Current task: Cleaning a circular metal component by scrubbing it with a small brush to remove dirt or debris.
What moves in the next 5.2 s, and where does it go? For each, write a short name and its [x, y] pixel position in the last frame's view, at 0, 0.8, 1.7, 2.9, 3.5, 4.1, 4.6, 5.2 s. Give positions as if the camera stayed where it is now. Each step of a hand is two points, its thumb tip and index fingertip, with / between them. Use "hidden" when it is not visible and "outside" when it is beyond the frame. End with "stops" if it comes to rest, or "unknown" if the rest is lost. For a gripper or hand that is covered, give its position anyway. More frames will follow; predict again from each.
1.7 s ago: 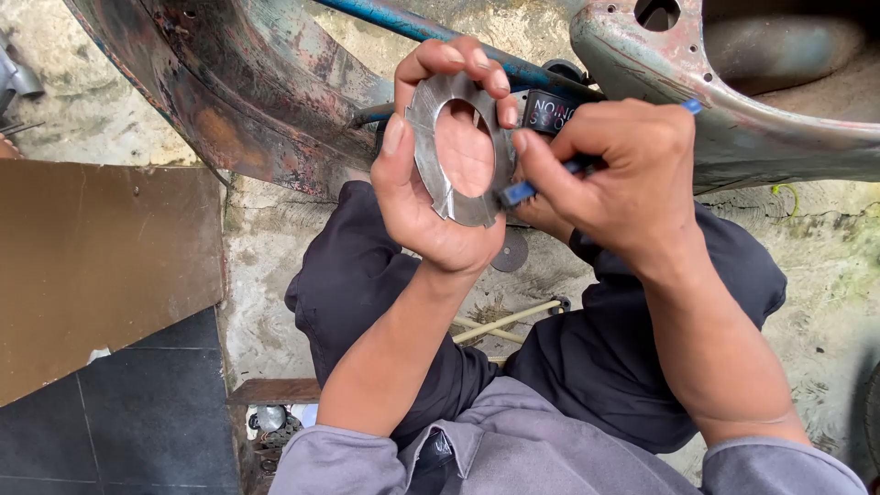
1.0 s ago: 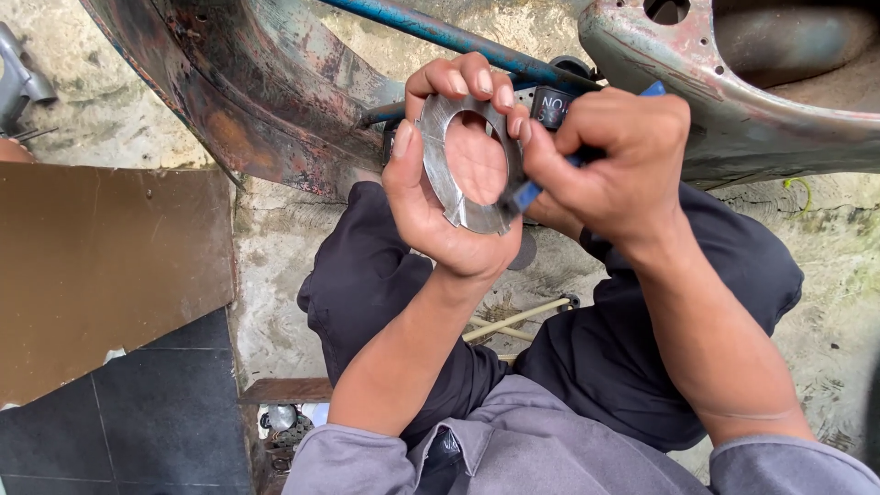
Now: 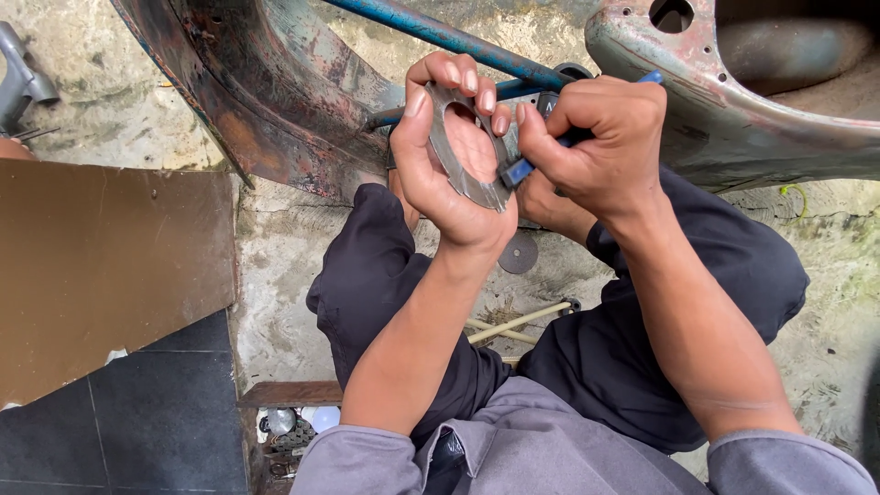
flat metal ring with tabs: [467, 146] [465, 142] [467, 134] [482, 136] stops
small blue brush: [577, 132] [560, 134] [575, 144] [578, 147] [586, 126] [579, 148] [581, 135] [581, 134]
left hand: [421, 104]/[449, 86] [416, 98]/[441, 81] [414, 86]/[452, 67] [437, 91]/[472, 70] [443, 93]/[478, 73] [437, 99]/[472, 73] stops
right hand: [529, 116]/[562, 148] [520, 110]/[557, 142] [521, 127]/[559, 169] [527, 128]/[561, 171] [546, 107]/[578, 138] [523, 138]/[560, 176] [531, 119]/[572, 155] [533, 120]/[572, 155]

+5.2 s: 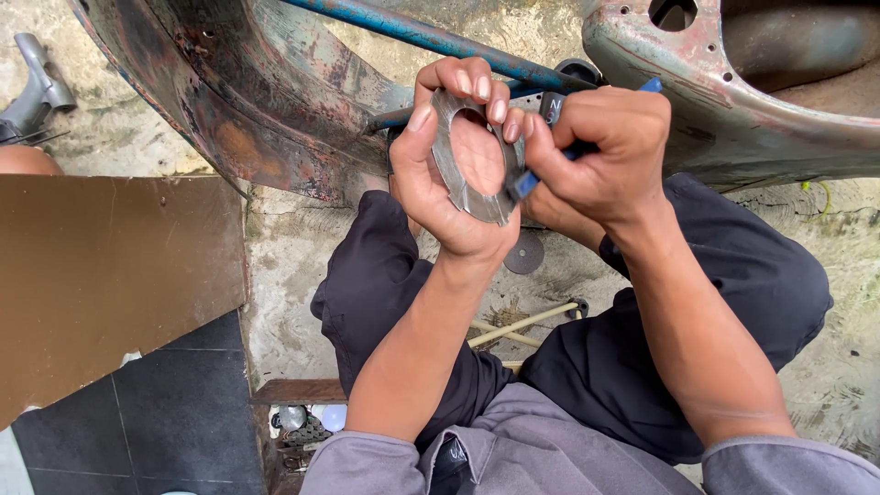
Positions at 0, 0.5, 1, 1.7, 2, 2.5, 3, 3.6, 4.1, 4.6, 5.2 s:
small blue brush: [582, 142] [572, 156] [564, 146] [558, 161] [556, 158] [558, 171] [563, 160] [554, 159] [553, 169] [568, 160] [588, 162]
left hand: [428, 118]/[460, 95] [429, 121]/[463, 95] [425, 120]/[458, 95] [433, 132]/[456, 95] [406, 139]/[444, 98] [438, 146]/[459, 105] [426, 138]/[452, 106] [407, 127]/[440, 95] [423, 135]/[460, 98] [430, 134]/[470, 99] [434, 88]/[483, 96]
right hand: [532, 128]/[572, 163] [521, 131]/[557, 179] [515, 120]/[562, 168] [511, 142]/[555, 182] [514, 134]/[555, 175] [513, 150]/[557, 193] [519, 136]/[562, 175] [508, 134]/[543, 175] [510, 148]/[550, 186] [527, 140]/[564, 178] [533, 145]/[573, 185]

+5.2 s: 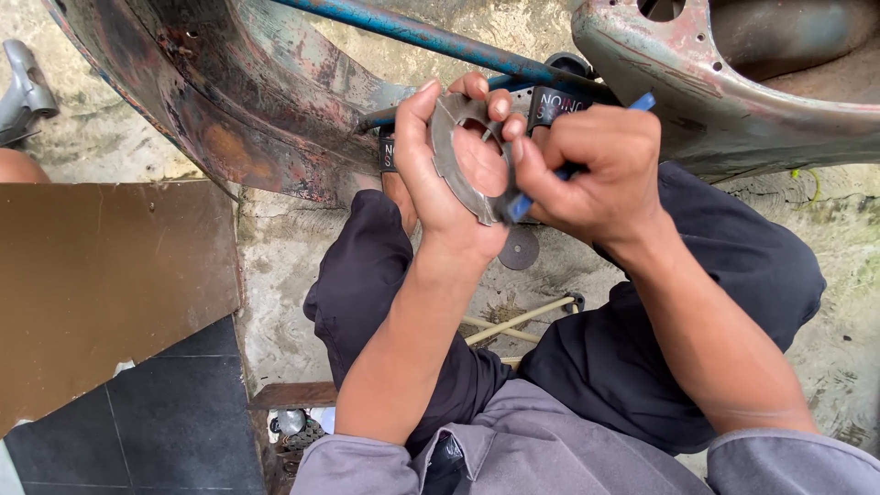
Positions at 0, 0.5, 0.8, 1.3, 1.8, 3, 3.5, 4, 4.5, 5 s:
flat metal ring with tabs: [476, 155] [478, 146] [485, 142] [508, 119] [498, 118] [491, 132] [492, 132] [488, 130] [480, 128] [490, 131]
small blue brush: [577, 161] [599, 183] [592, 188] [587, 195] [626, 161] [618, 145] [602, 149] [595, 151] [602, 135] [582, 147]
left hand: [426, 91]/[473, 97] [417, 85]/[474, 70] [426, 81]/[502, 52] [437, 68]/outside [407, 62]/outside [474, 138]/[505, 6] [476, 141]/[503, 10] [472, 141]/[500, 6] [458, 129]/[484, 3] [468, 119]/[502, 14]
right hand: [523, 145]/[563, 183] [535, 197]/[535, 161] [536, 213]/[521, 173] [507, 220]/[538, 174] [555, 137]/[591, 114] [550, 112]/[567, 98] [543, 119]/[560, 106] [541, 121]/[562, 101] [541, 103]/[558, 94] [527, 117]/[545, 110]

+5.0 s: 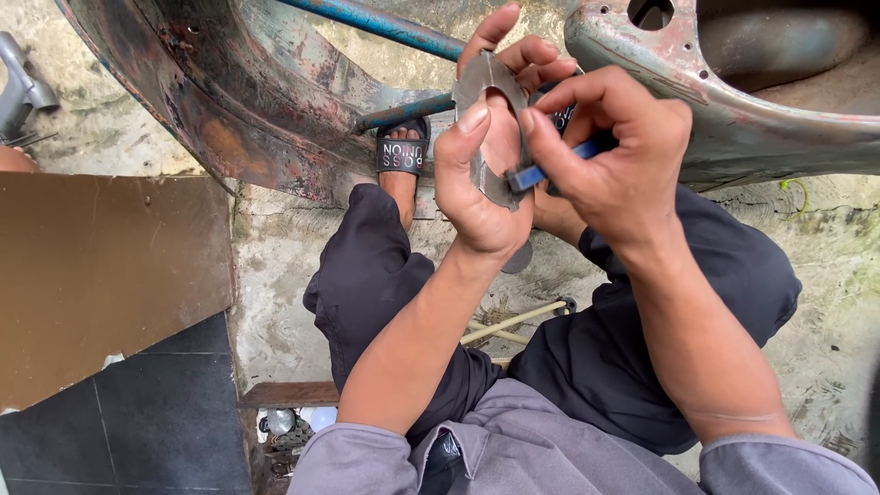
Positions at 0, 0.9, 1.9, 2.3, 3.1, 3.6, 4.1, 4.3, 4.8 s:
flat metal ring with tabs: [495, 131] [479, 130] [491, 135] [488, 132] [479, 131] [481, 135] [469, 135] stops
small blue brush: [584, 150] [583, 151] [579, 154] [576, 148] [571, 155] [579, 141] [575, 129] [560, 151] [565, 141]
left hand: [474, 118]/[511, 16] [445, 114]/[493, 10] [462, 118]/[508, 20] [459, 112]/[508, 21] [452, 110]/[502, 16] [445, 115]/[503, 22] [442, 117]/[484, 25] [429, 117]/[484, 20] [430, 121]/[482, 24]
right hand: [531, 118]/[549, 112] [527, 125]/[545, 115] [524, 128]/[549, 120] [521, 127]/[546, 119] [512, 139]/[534, 127] [522, 119]/[542, 113] [518, 105]/[539, 101] [501, 136]/[519, 129] [511, 124]/[528, 118]

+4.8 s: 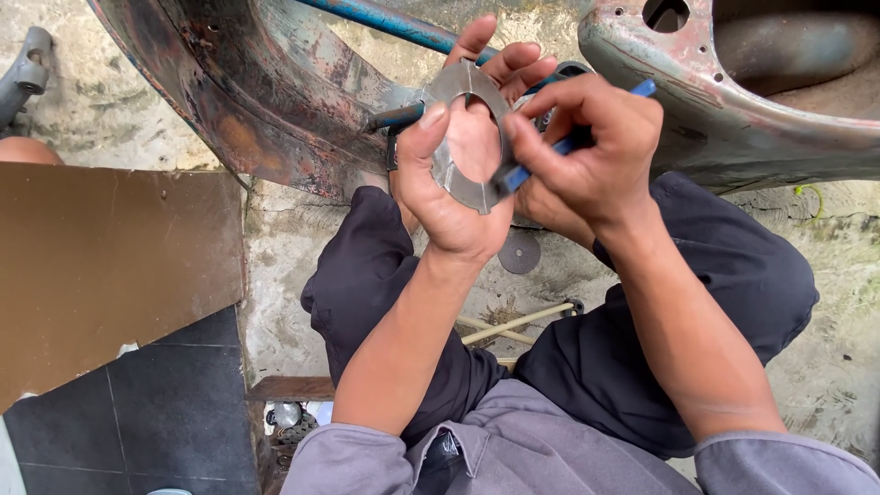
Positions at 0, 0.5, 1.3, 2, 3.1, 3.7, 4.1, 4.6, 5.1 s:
flat metal ring with tabs: [470, 136] [471, 136] [472, 134] [471, 126] [474, 79] [497, 55] [460, 45] [399, 22] [458, 79]
small blue brush: [571, 140] [572, 133] [576, 127] [580, 119] [601, 138] [598, 149] [614, 71] [559, 98] [597, 105]
left hand: [436, 118]/[490, 22] [444, 112]/[489, 28] [444, 111]/[487, 28] [432, 100]/[484, 9] [390, 47]/outside [435, 15]/outside outside outside [377, 46]/outside
right hand: [517, 122]/[534, 117] [520, 114]/[536, 108] [526, 105]/[540, 103] [565, 87]/[569, 97] [585, 147]/[584, 93] [586, 155]/[584, 115] [585, 88]/[585, 35] [542, 106]/[530, 64] [576, 123]/[568, 78]

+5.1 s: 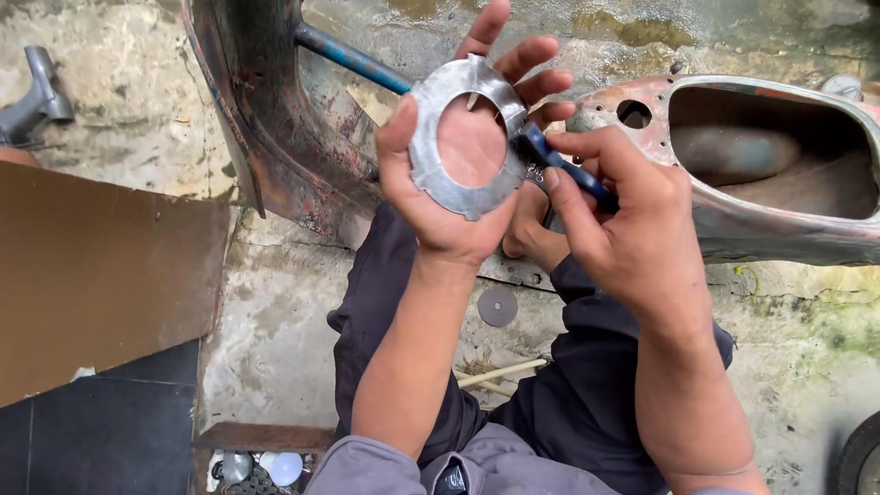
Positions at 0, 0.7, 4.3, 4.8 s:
flat metal ring with tabs: [469, 138] [484, 143] [477, 156] [480, 159]
small blue brush: [572, 172] [578, 195] hidden hidden
left hand: [410, 104]/[499, 8] [430, 116]/[525, 18] [421, 115]/[520, 46] [425, 116]/[524, 47]
right hand: [555, 184]/[552, 149] [561, 207]/[563, 173] unknown

